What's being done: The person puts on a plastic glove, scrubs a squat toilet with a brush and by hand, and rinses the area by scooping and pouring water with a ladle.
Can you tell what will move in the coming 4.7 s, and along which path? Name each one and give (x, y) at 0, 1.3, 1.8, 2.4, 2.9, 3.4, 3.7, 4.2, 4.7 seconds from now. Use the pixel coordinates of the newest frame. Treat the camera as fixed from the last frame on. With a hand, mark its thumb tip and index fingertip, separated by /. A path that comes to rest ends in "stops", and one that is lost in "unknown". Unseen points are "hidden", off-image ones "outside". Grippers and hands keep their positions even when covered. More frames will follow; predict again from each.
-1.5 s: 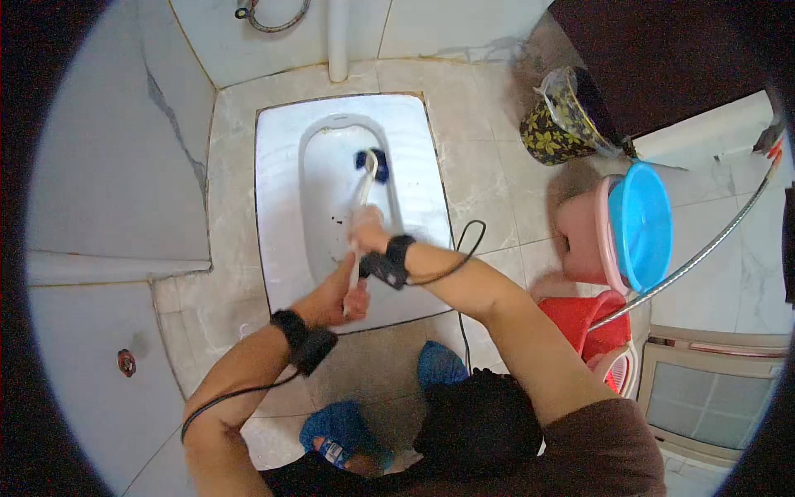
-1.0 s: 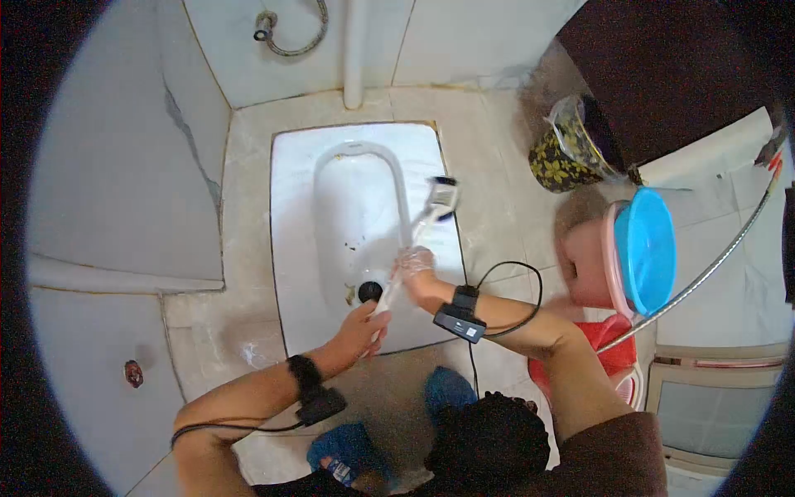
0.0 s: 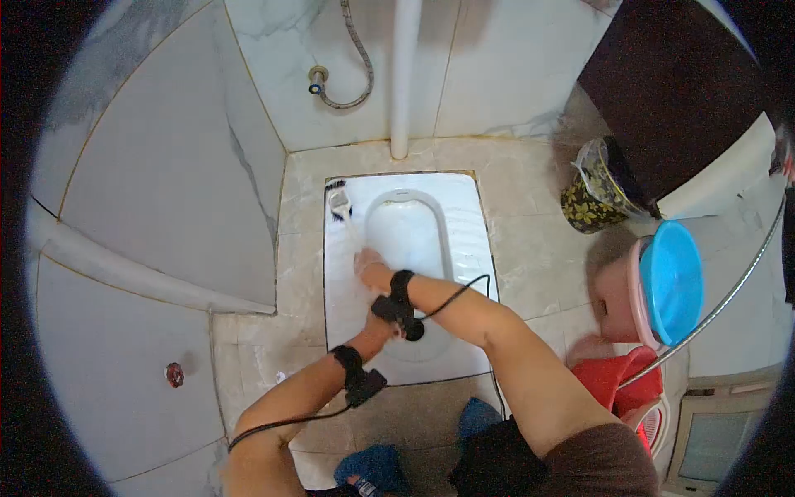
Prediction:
white long-handled scrub brush: (355, 242) (489, 383) (389, 388) (524, 360) outside hidden hidden (709, 450) (674, 437)
left hand: (403, 315)/(402, 316) (310, 382)/(295, 348) (304, 444)/(283, 417) outside unknown
right hand: (365, 278)/(364, 273) (509, 399)/(520, 398) (425, 403)/(427, 405) (547, 396)/(541, 389) outside unknown

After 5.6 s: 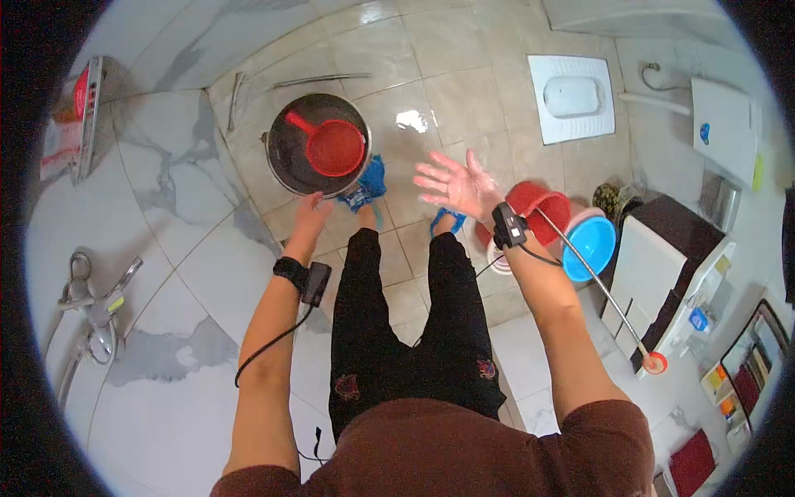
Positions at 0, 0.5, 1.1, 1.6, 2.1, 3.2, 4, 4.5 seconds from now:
red plastic water ladle: (333, 147) (333, 147) (333, 148) (328, 152) (316, 154) (381, 96) (654, 108) (597, 132)
left hand: (332, 202)/(323, 193) (326, 201)/(324, 198) (323, 163)/(322, 169) (315, 158)/(315, 150) (297, 151)/(287, 145) (281, 181)/(276, 169) (494, 123)/(493, 109) (466, 107)/(467, 97)
right hand: (475, 150)/(435, 156) (324, 153)/(324, 137) (348, 164)/(348, 159) (309, 142)/(305, 140) (349, 154)/(351, 153) (397, 146)/(401, 147) (633, 107)/(633, 110) (575, 153)/(576, 156)

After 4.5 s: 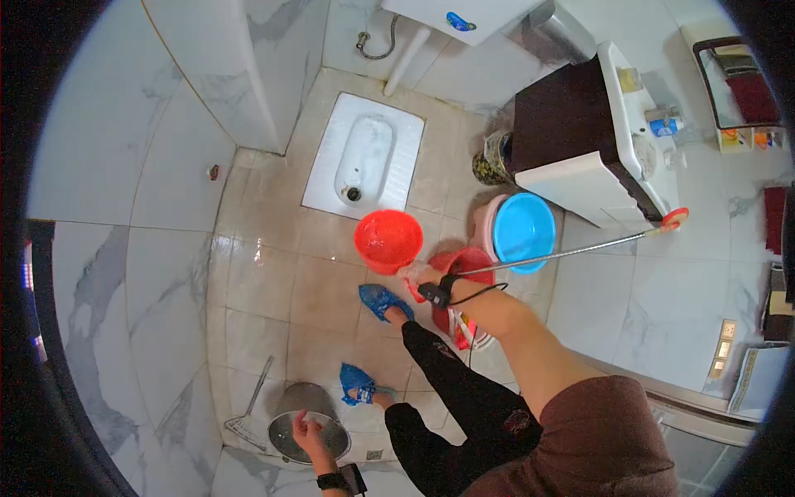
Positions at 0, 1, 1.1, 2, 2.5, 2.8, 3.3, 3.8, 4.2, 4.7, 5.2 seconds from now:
red plastic water ladle: (389, 242) (379, 143) (404, 148) (339, 348) (368, 399) (385, 381) (380, 383) (388, 379) (378, 388) (320, 439) (296, 437)
left hand: (312, 421)/(305, 410) (316, 383)/(307, 373) (317, 382)/(307, 372) (329, 454)/(316, 442) (359, 469)/(347, 461) (389, 440)/(379, 430) (376, 431)/(371, 424) (380, 431)/(370, 420) (374, 445)/(363, 436) (356, 482)/(351, 476) (357, 485)/(353, 481)
right hand: (401, 282)/(404, 281) (387, 197)/(389, 190) (403, 202)/(409, 192) (357, 387)/(358, 374) (392, 431)/(392, 422) (407, 413)/(405, 413) (403, 412)/(404, 412) (412, 407)/(416, 408) (395, 410)/(393, 404) (359, 443)/(357, 439) (320, 434)/(321, 431)

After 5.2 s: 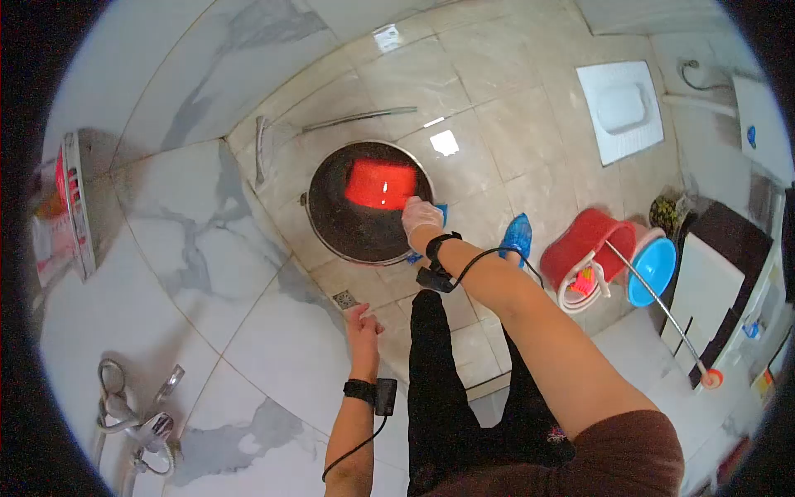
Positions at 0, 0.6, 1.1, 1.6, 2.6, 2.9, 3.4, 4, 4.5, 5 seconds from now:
red plastic water ladle: (381, 185) (374, 216) outside hidden (623, 168) (701, 168) (664, 191) (585, 164) (388, 214) (387, 189)
left hand: (373, 317)/(369, 306) (348, 344)/(340, 333) (377, 353)/(368, 339) (411, 331)/(395, 314) (431, 318)/(414, 297) (462, 290)/(444, 268) (510, 235)/(499, 212) (448, 269)/(436, 245) (350, 326)/(341, 310) (370, 329)/(362, 317)
right hand: (414, 213)/(416, 212) (430, 248)/(435, 247) (550, 74)/(549, 69) (724, 60)/(723, 59) (624, 190)/(620, 200) (698, 170)/(696, 179) (661, 200)/(660, 203) (573, 219)/(571, 211) (421, 266)/(422, 263) (399, 228)/(404, 212)

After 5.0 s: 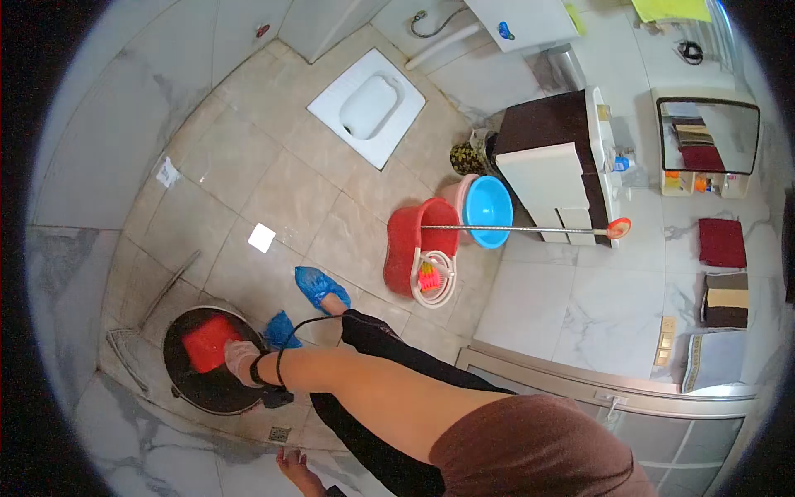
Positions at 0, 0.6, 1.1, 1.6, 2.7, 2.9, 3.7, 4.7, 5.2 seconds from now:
red plastic water ladle: (212, 344) (215, 361) (262, 304) (401, 180) (495, 97) (463, 107) (443, 132) (327, 196) (275, 220)
left hand: (291, 454)/(280, 449) (288, 455)/(279, 450) (278, 419)/(269, 412) (292, 344)/(277, 335) (311, 261)/(299, 259) (318, 253)/(304, 251) (316, 315)/(304, 313) (274, 412)/(266, 410) (317, 404)/(311, 403)
right hand: (243, 368)/(238, 352) (257, 381)/(257, 380) (338, 360)/(336, 352) (427, 258)/(429, 254) (493, 120)/(491, 117) (466, 130)/(469, 135) (441, 169)/(444, 171) (365, 226)/(373, 238) (337, 237)/(346, 241)

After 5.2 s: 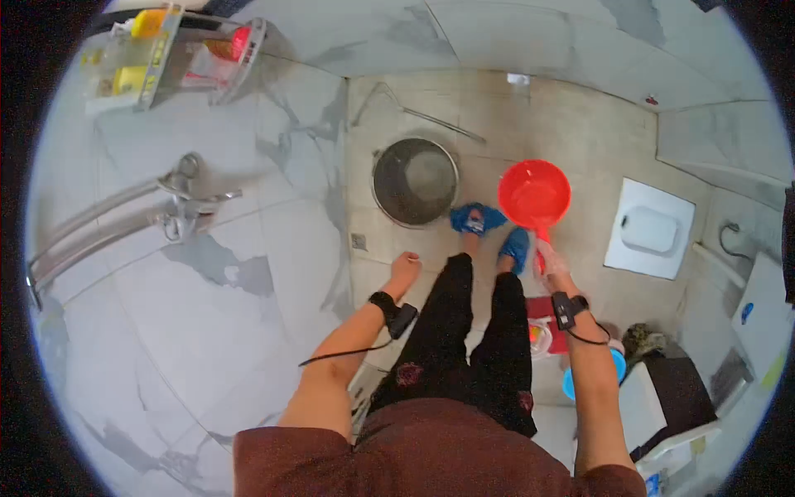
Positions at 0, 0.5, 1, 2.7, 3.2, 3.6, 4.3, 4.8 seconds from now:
red plastic water ladle: (534, 198) (502, 204) (420, 186) (411, 206) (457, 306) (482, 387) (472, 427) (485, 458)
left hand: (417, 262)/(415, 257) (419, 262)/(418, 261) (364, 257)/(367, 257) (363, 250)/(365, 246) (376, 271)/(378, 265) (416, 317)/(418, 310) (479, 354)/(478, 343) (477, 363)/(476, 356)
right hand: (540, 243)/(539, 250) (505, 256)/(512, 263) (421, 239)/(420, 236) (415, 252)/(418, 247) (429, 342)/(432, 341) (439, 405)/(442, 402) (432, 423)/(430, 421) (481, 447)/(478, 448)

